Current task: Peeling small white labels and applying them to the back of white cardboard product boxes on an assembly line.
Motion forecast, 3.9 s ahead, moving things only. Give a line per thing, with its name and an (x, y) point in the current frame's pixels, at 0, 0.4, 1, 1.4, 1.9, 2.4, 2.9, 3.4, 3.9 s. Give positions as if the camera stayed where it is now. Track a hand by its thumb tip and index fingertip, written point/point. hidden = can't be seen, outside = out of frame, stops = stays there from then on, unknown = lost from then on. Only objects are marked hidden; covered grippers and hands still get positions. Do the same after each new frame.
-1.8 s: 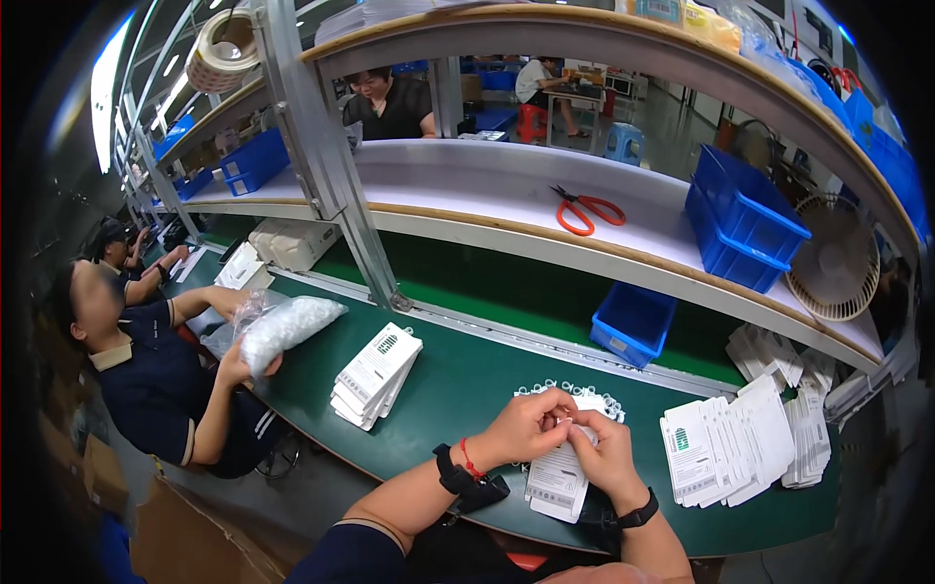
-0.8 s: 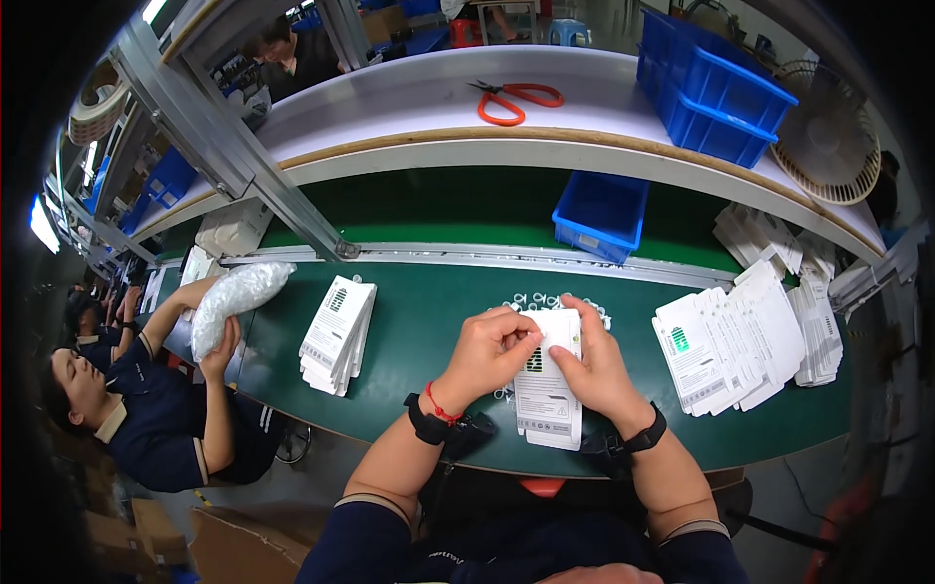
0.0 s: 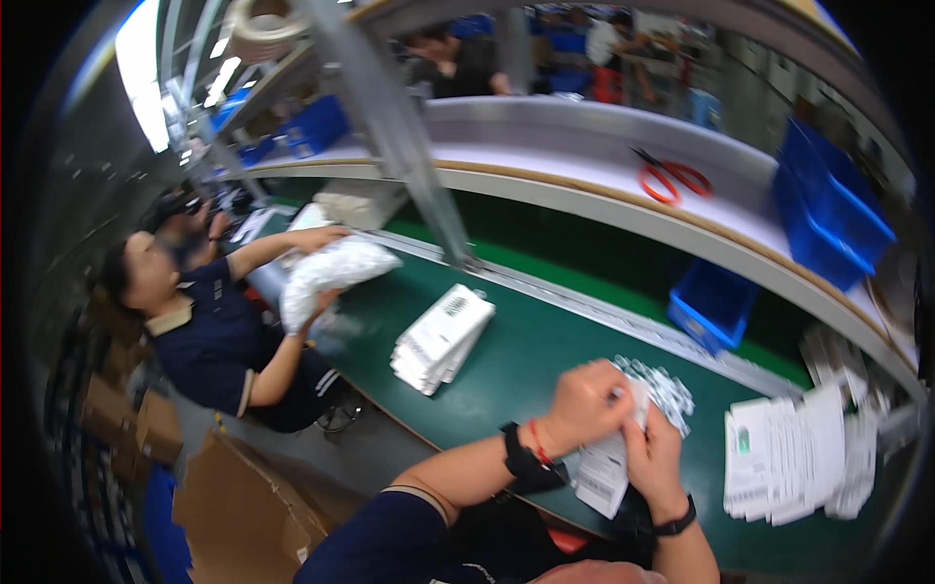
flat white battery box: (609, 456) (612, 449) (625, 467) (624, 451) (620, 404) (615, 394) (605, 402) (609, 406) (656, 385)
small white plastic hang hook: (634, 388) (636, 384) (652, 413) hidden hidden hidden hidden hidden hidden
left hand: (624, 388)/(623, 387) (629, 388)/(627, 393) (644, 425)/(638, 420) (645, 420)/(658, 379) (625, 365)/(623, 331) (590, 347)/(628, 327) (567, 382)/(656, 360) (586, 390)/(656, 372) (628, 379)/(650, 404)
right hand: (630, 419)/(628, 395) (641, 417)/(634, 392) (645, 418)/(657, 416) (671, 409)/(684, 414) (667, 401)/(668, 391) (640, 414)/(636, 410) (630, 419)/(624, 413) (621, 430)/(620, 431) (669, 411)/(657, 425)

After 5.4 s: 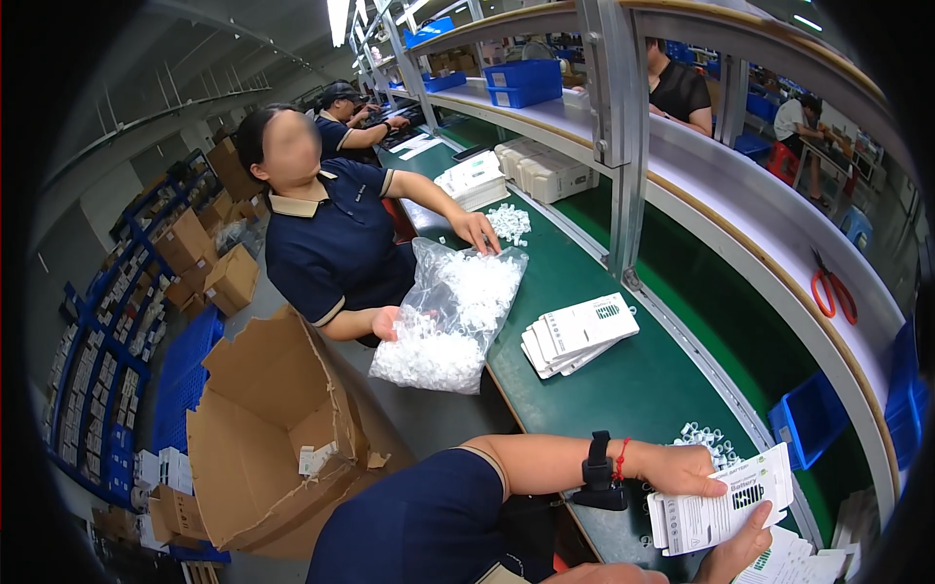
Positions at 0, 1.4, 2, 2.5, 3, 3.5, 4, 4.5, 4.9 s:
flat white battery box: (722, 502) (725, 468) (746, 476) (713, 472) (734, 475) (736, 468) (740, 434) (601, 330) (601, 322)
left hand: (720, 496)/(697, 504) (692, 494)/(743, 446) (676, 491)/(736, 473) (680, 507)/(742, 476) (689, 497)/(747, 441) (693, 492)/(744, 429) (695, 452)/(720, 381) (589, 345)/(576, 288) (597, 345)/(593, 270)
right hand: (759, 507)/(753, 496) (715, 495)/(747, 464) (706, 482)/(718, 475) (715, 490)/(725, 489) (748, 494)/(746, 496) (714, 495)/(756, 471) (756, 485)/(807, 470) (738, 486)/(744, 479) (768, 495)/(777, 493)

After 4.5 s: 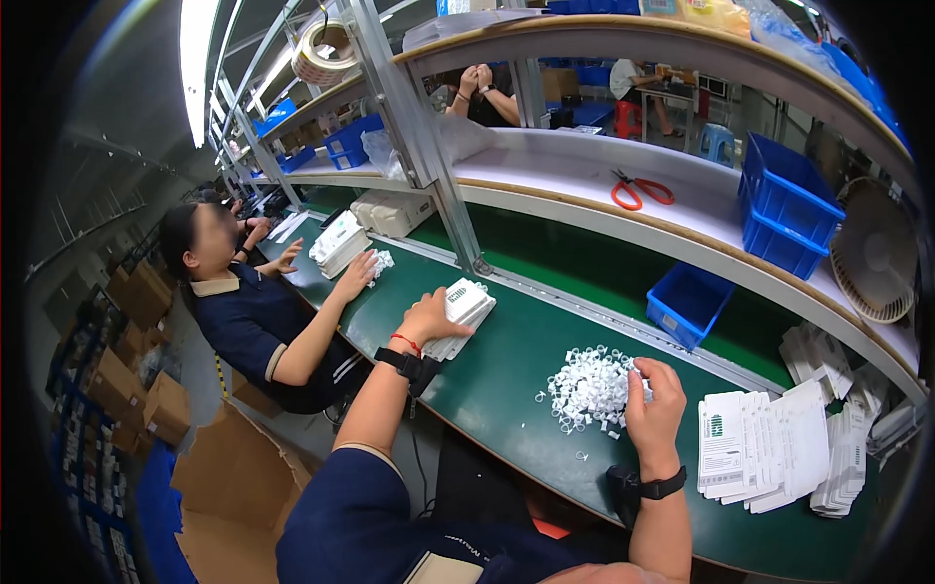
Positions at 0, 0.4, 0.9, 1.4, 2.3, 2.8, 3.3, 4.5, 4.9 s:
flat white battery box: (725, 444) (725, 444) (724, 446) (728, 443) (677, 400) (637, 405) (617, 415) (635, 417) (651, 408)
small white plastic hang hook: hidden hidden hidden hidden (610, 358) (621, 370) (625, 396) (625, 385) (630, 389)
left hand: (469, 331)/(443, 292) (475, 328)/(448, 271) (590, 375)/(605, 362) (596, 380)/(595, 375) (603, 362)/(605, 360) (613, 375)/(613, 365) (625, 405)/(620, 396) (624, 392)/(623, 383) (625, 397)/(626, 390)
right hand: (637, 376)/(640, 367) (682, 374)/(691, 369) (696, 427)/(734, 397) (706, 432)/(747, 401) (712, 377)/(721, 351) (649, 397)/(646, 383) (625, 404)/(625, 390) (642, 394)/(649, 399) (661, 391)/(668, 395)

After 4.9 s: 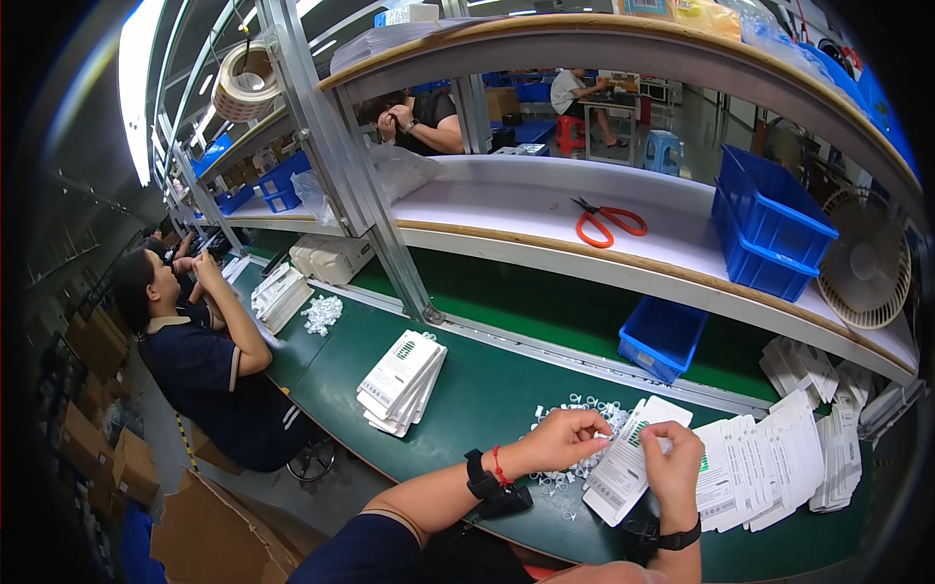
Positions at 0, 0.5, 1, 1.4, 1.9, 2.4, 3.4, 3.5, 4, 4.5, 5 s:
flat white battery box: (637, 460) (611, 470) (601, 467) stops
right hand: (644, 436)/(651, 437) (620, 443)/(622, 444) (611, 445)/(615, 437) (612, 448)/(615, 443) (612, 445)/(615, 444) stops

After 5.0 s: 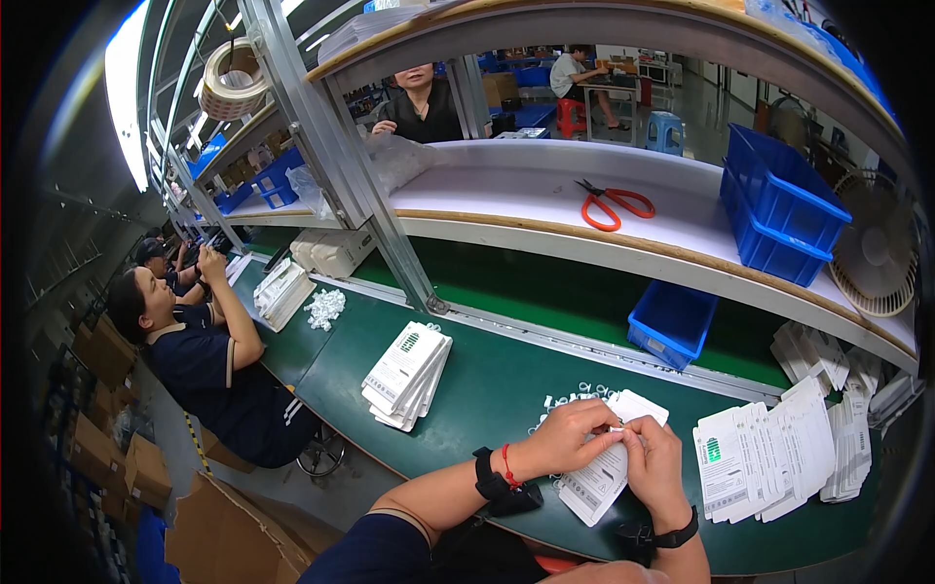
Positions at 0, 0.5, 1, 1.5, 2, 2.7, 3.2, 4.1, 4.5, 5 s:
flat white battery box: (609, 458) (611, 448) (630, 439) (599, 472) (596, 471) (600, 481) (603, 488) stops
small white plastic hang hook: (618, 429) (612, 416) (608, 413) (610, 420) (603, 414) (617, 419) (624, 429) (627, 431) (630, 435) hidden
left hand: (617, 436)/(615, 429) (609, 422)/(607, 420) (609, 417)/(607, 415) (603, 422)/(601, 420) (597, 419)/(594, 418) (610, 426)/(606, 426) (617, 437)/(612, 434) (620, 442)/(618, 438) (620, 446)/(620, 442) (625, 453)/(631, 420)
right hand: (629, 433)/(629, 435) (628, 427)/(631, 405) (652, 420)/(651, 404) (613, 441)/(606, 430) (609, 442)/(604, 425) (631, 430)/(617, 430) (626, 434)/(634, 430) (627, 441)/(639, 433) (626, 446)/(643, 436) (637, 437)/(658, 437)

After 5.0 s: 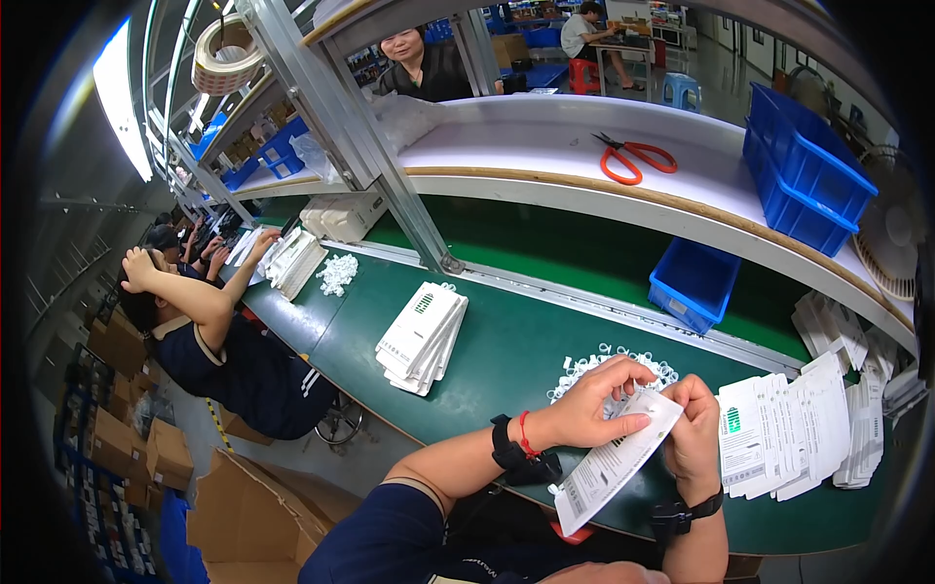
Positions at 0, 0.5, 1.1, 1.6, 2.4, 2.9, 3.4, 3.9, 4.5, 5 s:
flat white battery box: (617, 461) (622, 442) (627, 433) (615, 386) (601, 407) (604, 413) (604, 408) (639, 386) (643, 412) (635, 390)
left hand: (644, 422)/(651, 388) (641, 406)/(646, 366) (636, 397)/(639, 355) (606, 356)/(591, 313) (550, 385)/(652, 368) (560, 422)/(657, 376) (572, 390)/(653, 374) (619, 377)/(635, 393) (636, 409)/(641, 426) (626, 373)/(639, 395)
right hand: (656, 406)/(678, 406) (677, 389)/(681, 387) (668, 388)/(666, 382) (630, 408)/(618, 396) (610, 431)/(596, 419) (609, 436)/(597, 425) (606, 434)/(601, 426) (635, 413)/(623, 405) (681, 388)/(657, 395) (643, 406)/(630, 408)

